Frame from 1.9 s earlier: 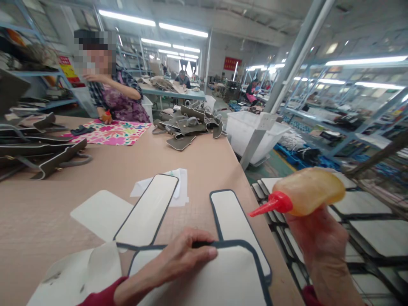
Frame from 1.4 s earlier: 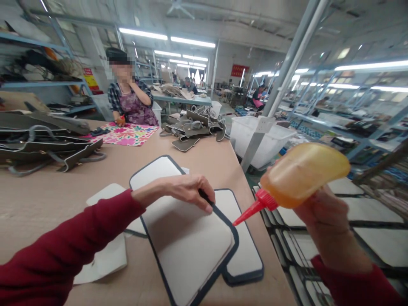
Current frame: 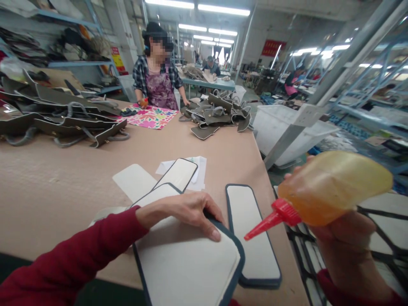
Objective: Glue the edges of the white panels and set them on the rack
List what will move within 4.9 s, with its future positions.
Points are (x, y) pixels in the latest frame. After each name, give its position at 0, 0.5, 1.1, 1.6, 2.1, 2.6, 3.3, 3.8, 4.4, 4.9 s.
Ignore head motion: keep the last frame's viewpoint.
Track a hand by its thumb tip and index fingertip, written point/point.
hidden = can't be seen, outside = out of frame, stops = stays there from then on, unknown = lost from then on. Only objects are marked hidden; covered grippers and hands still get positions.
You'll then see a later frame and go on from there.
white panel with dark border: (182, 247) (191, 238) (190, 244) (188, 222) (190, 216) (184, 217) (180, 210) (181, 202) (199, 193) (200, 215)
glue bottle with red nozzle: (328, 190) (331, 193) (329, 198) (340, 202) (343, 201) (333, 203) (327, 209) (330, 207) (309, 198) (314, 174)
left hand: (221, 243)/(224, 241) (235, 248)/(242, 253) (245, 258)/(247, 255) (228, 207)/(228, 205) (224, 192)/(220, 193) (217, 184)/(218, 186) (210, 174)/(212, 177) (203, 162)/(204, 164) (198, 154)/(194, 159) (195, 191)/(196, 189)
right hand: (337, 198)/(317, 163) (351, 207)/(321, 159) (342, 210)/(319, 164) (347, 212)/(343, 187) (346, 211)/(358, 188) (336, 217)/(341, 186) (330, 221)/(326, 188) (323, 218)/(332, 193) (309, 206)/(318, 186) (324, 178)/(320, 164)

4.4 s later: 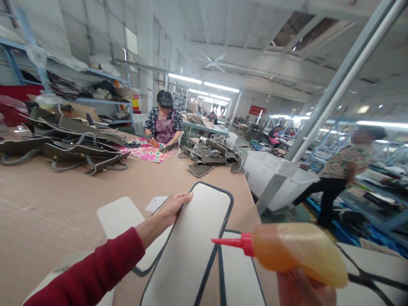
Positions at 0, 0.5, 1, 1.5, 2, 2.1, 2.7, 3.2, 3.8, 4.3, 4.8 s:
white panel with dark border: (193, 238) (190, 268) (188, 254) (189, 244) (188, 242) (188, 243) (188, 240) stops
glue bottle with red nozzle: (293, 251) (294, 226) (281, 223) (277, 218) (276, 223) (277, 225) (276, 228) (278, 232) (279, 237) (284, 243) (289, 249)
left hand: (196, 196)/(192, 200) (188, 235)/(189, 233) (179, 238)/(181, 224) (176, 233)/(180, 218) (180, 226)/(184, 213) (181, 224)/(185, 212) (183, 218)/(189, 207) (184, 216)/(190, 204) (186, 212)/(190, 202) (185, 209)/(189, 201) (185, 206)/(189, 199)
right hand: (293, 259)/(300, 238) (301, 230)/(298, 216) (284, 228)/(288, 218) (279, 224)/(285, 215) (276, 227)/(281, 217) (277, 229)/(283, 218) (277, 233)/(285, 221) (277, 238)/(286, 224) (278, 246)/(285, 233) (277, 252)/(284, 234) (278, 259)/(284, 236)

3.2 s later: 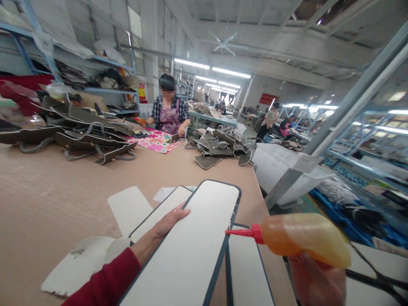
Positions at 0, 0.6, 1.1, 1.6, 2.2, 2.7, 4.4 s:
white panel with dark border: (196, 235) (196, 235) (196, 235) (195, 234) (194, 231) (193, 226) (190, 198)
glue bottle with red nozzle: (300, 238) (301, 244) (304, 249) (310, 256) (315, 263) (315, 263) (328, 268)
left hand: (191, 211)/(198, 199) (193, 207)/(198, 196) (193, 204)/(197, 194) (192, 200)/(197, 193) (190, 198)/(195, 195) (186, 196)/(193, 195) (170, 189)/(166, 184)
right hand: (300, 245)/(310, 229) (301, 255)/(309, 239) (297, 259)/(304, 238) (298, 266)/(304, 241) (302, 276)/(304, 247) (300, 277)/(301, 248) (335, 282)/(326, 258)

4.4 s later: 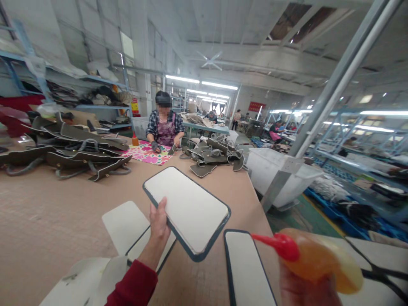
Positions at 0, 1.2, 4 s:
white panel with dark border: (187, 207) (193, 225) (182, 230)
glue bottle with red nozzle: (312, 258) hidden (276, 248)
left hand: (166, 199)/(163, 195) (171, 209)/(168, 204) (191, 211)/(201, 209)

